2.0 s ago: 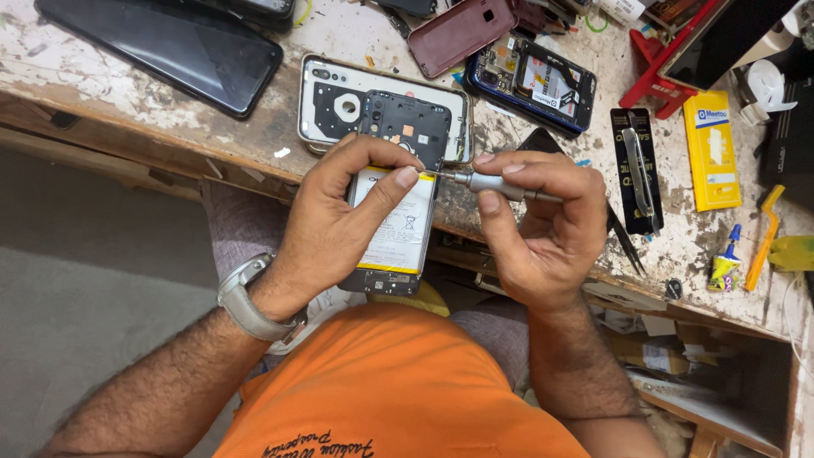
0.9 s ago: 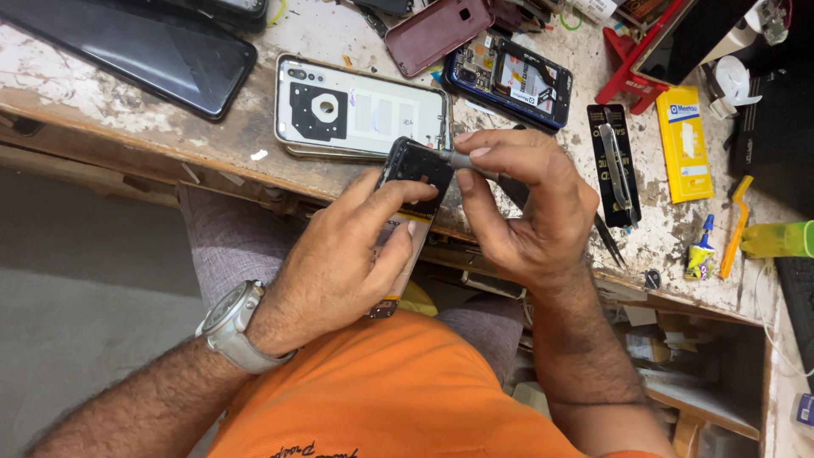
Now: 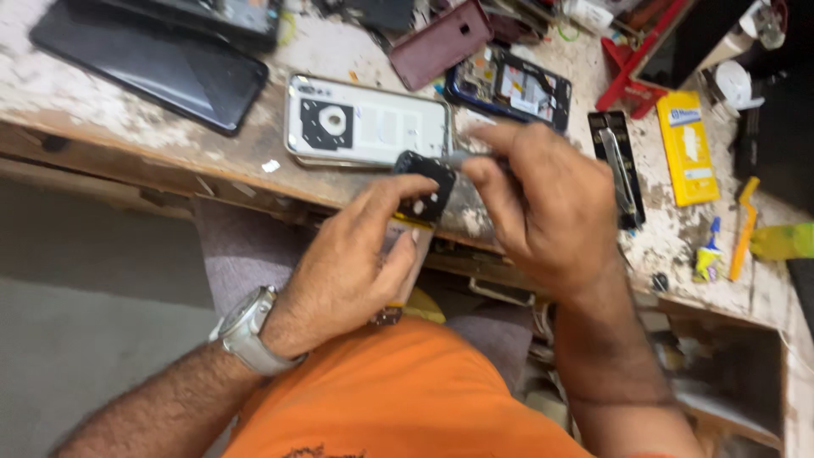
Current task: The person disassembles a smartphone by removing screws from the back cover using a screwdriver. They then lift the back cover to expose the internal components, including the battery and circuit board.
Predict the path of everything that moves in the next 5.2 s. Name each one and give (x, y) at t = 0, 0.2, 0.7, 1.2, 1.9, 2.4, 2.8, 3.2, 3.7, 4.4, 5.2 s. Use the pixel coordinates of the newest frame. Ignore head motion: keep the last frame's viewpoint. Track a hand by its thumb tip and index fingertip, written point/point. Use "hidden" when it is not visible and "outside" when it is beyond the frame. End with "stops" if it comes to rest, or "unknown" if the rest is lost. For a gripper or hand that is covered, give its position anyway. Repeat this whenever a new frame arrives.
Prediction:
opened smartphone with exposed battery: (407, 235) (406, 235) (408, 240) (402, 234) (347, 192) (354, 193) (372, 196) (376, 197) stops
silver precision screwdriver: (468, 158) (470, 157) (464, 178) (471, 165) (479, 161) (479, 163) (477, 187) (473, 194) (472, 195) (429, 148) (402, 139)
left hand: (409, 235)/(419, 179) (413, 238)/(426, 181) (414, 239)/(424, 192) (404, 239)/(412, 195) (354, 187)/(332, 157) (365, 187)/(350, 152) (390, 183)/(394, 169) (396, 187)/(396, 176) (395, 188)/(397, 181) (387, 203)/(341, 88) (387, 204)/(346, 91)
right hand: (462, 166)/(462, 139) (465, 174)/(468, 143) (463, 184)/(465, 144) (469, 169)/(483, 146) (475, 160)/(488, 147) (474, 167)/(496, 152) (474, 194)/(507, 181) (467, 202)/(500, 187) (468, 203)/(499, 189) (427, 155)/(448, 142) (404, 143)/(406, 108)

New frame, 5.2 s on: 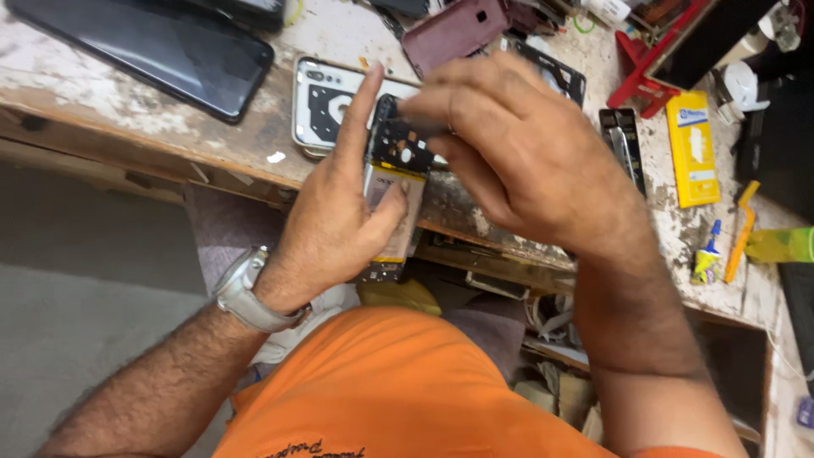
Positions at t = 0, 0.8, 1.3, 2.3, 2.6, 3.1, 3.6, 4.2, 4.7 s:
opened smartphone with exposed battery: (394, 187) (399, 194) (398, 187) (365, 171) (366, 170) (371, 175) (387, 177) stops
silver precision screwdriver: (430, 123) (440, 122) (429, 118) (517, 147) (517, 156) (516, 153) (507, 176) (488, 181) (486, 179)
left hand: (402, 191)/(369, 68) (404, 189)/(372, 64) (402, 189)/(371, 68) (371, 161)/(309, 61) (372, 164)/(319, 67) (381, 168)/(368, 103) (409, 167)/(414, 145) (409, 164)/(409, 158) (408, 163)/(410, 159)
right hand: (431, 128)/(438, 91) (437, 130)/(440, 83) (428, 124)/(432, 71) (511, 152)/(530, 140) (512, 155)/(529, 144) (510, 152)/(533, 141) (495, 183)/(540, 169) (481, 190)/(519, 175) (477, 192)/(515, 182)

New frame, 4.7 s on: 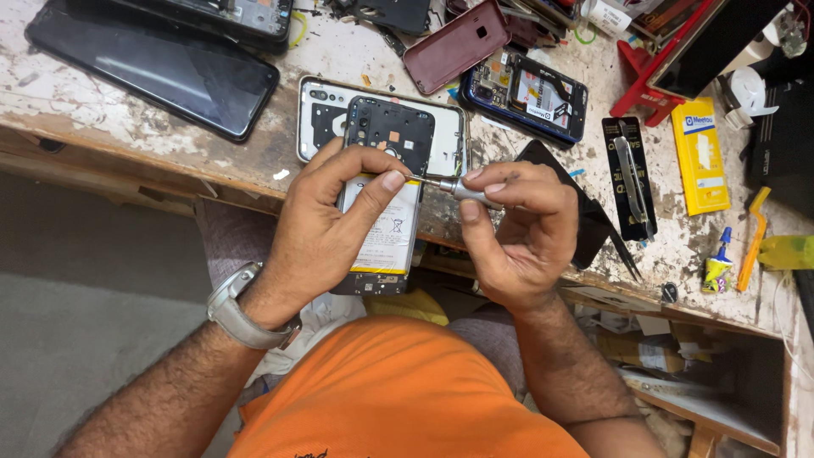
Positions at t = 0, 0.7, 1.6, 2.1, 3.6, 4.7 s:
opened smartphone with exposed battery: (380, 196) (381, 194) (380, 195) (384, 202) (381, 290) (376, 179)
silver precision screwdriver: (474, 192) (487, 185) (438, 173) (440, 178) (437, 252) (515, 154)
left hand: (397, 180)/(399, 175) (389, 200)/(354, 101) (388, 203)/(370, 99) (387, 203)/(366, 103) (391, 275)/(365, 193) (386, 178)/(361, 106)
right hand: (467, 205)/(502, 194) (482, 192)/(508, 182) (441, 197)/(442, 157) (449, 190)/(443, 160) (440, 262)/(436, 233) (516, 153)/(525, 144)

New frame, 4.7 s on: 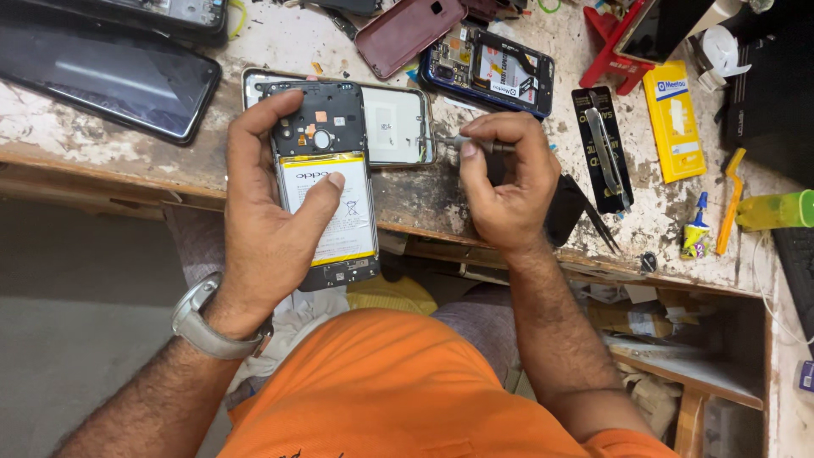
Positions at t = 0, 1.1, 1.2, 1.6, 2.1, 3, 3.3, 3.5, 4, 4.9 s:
opened smartphone with exposed battery: (322, 183) (321, 184) (322, 186) (325, 188) (327, 190) (331, 198) (328, 158) (341, 139) (333, 185) (347, 192)
silver precision screwdriver: (471, 144) (452, 146) (453, 148) (455, 142) (449, 143) (438, 166) (415, 157) (427, 162) (465, 121) (424, 119)
left hand: (335, 180)/(295, 108) (335, 183)/(309, 116) (336, 183)/(314, 120) (336, 185)/(329, 134) (341, 179)/(343, 145) (341, 170)/(347, 159) (336, 152)/(341, 145) (347, 144)/(351, 141) (343, 169)/(346, 166) (360, 177)/(362, 171)
right hand: (472, 142)/(479, 132) (450, 146)/(458, 135) (452, 147)/(460, 136) (453, 142)/(463, 131) (456, 142)/(475, 131) (424, 174)/(442, 161) (416, 160)/(428, 150) (424, 158)/(438, 150) (468, 137)/(494, 124) (421, 128)/(434, 115)

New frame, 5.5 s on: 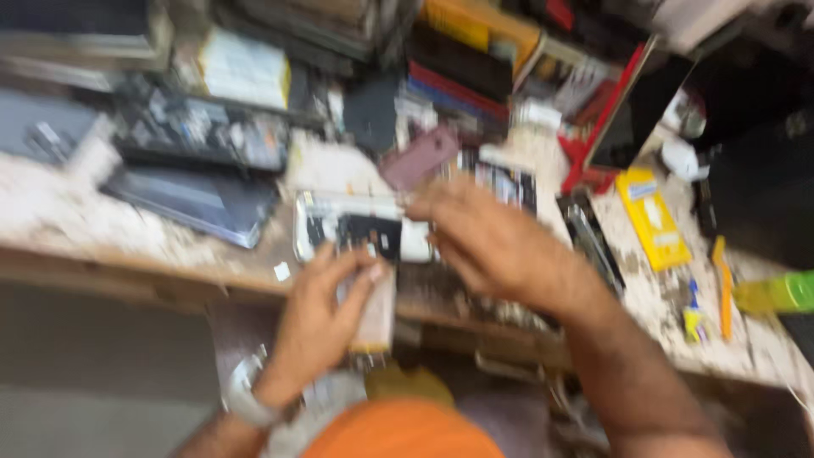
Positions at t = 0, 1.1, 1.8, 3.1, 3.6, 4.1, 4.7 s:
opened smartphone with exposed battery: (365, 288) (372, 244) (368, 282) (373, 271) (378, 284) stops
silver precision screwdriver: (426, 224) (450, 229) (440, 208) (438, 261) (436, 232) (421, 237) (427, 227)
left hand: (376, 274)/(378, 268) (380, 254)/(381, 249) (375, 272)/(373, 258) (382, 262)/(386, 256) (379, 282)/(358, 205) (375, 287)/(347, 208) (380, 279)/(351, 200)
right hand: (426, 231)/(420, 198) (452, 233)/(456, 213) (437, 226)/(445, 212) (439, 267)/(447, 257) (438, 241)/(447, 234) (429, 248)/(433, 223) (434, 240)/(447, 217)

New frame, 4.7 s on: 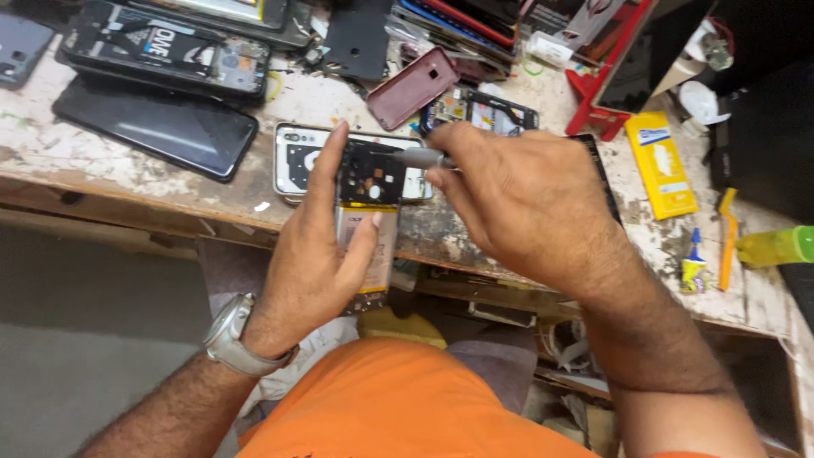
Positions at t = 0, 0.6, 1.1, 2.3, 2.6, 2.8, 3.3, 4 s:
opened smartphone with exposed battery: (366, 225) (370, 214) (349, 217) (340, 213) (342, 206) (344, 209) (364, 210) (365, 212)
silver precision screwdriver: (424, 158) (424, 140) (394, 139) (459, 173) (448, 170) (459, 173) (447, 195) (448, 197)
left hand: (369, 219)/(333, 121) (369, 213)/(330, 120) (350, 209)/(300, 124) (348, 193)/(354, 169) (352, 188)/(359, 171) (358, 188)/(367, 173) (375, 187)/(378, 183) (373, 188)/(381, 182)
right hand: (432, 173)/(448, 146) (424, 162)/(440, 134) (399, 151)/(401, 127) (457, 174)/(461, 161) (451, 177)/(456, 163) (461, 179)/(469, 165) (450, 206)/(461, 191) (449, 206)/(459, 196)

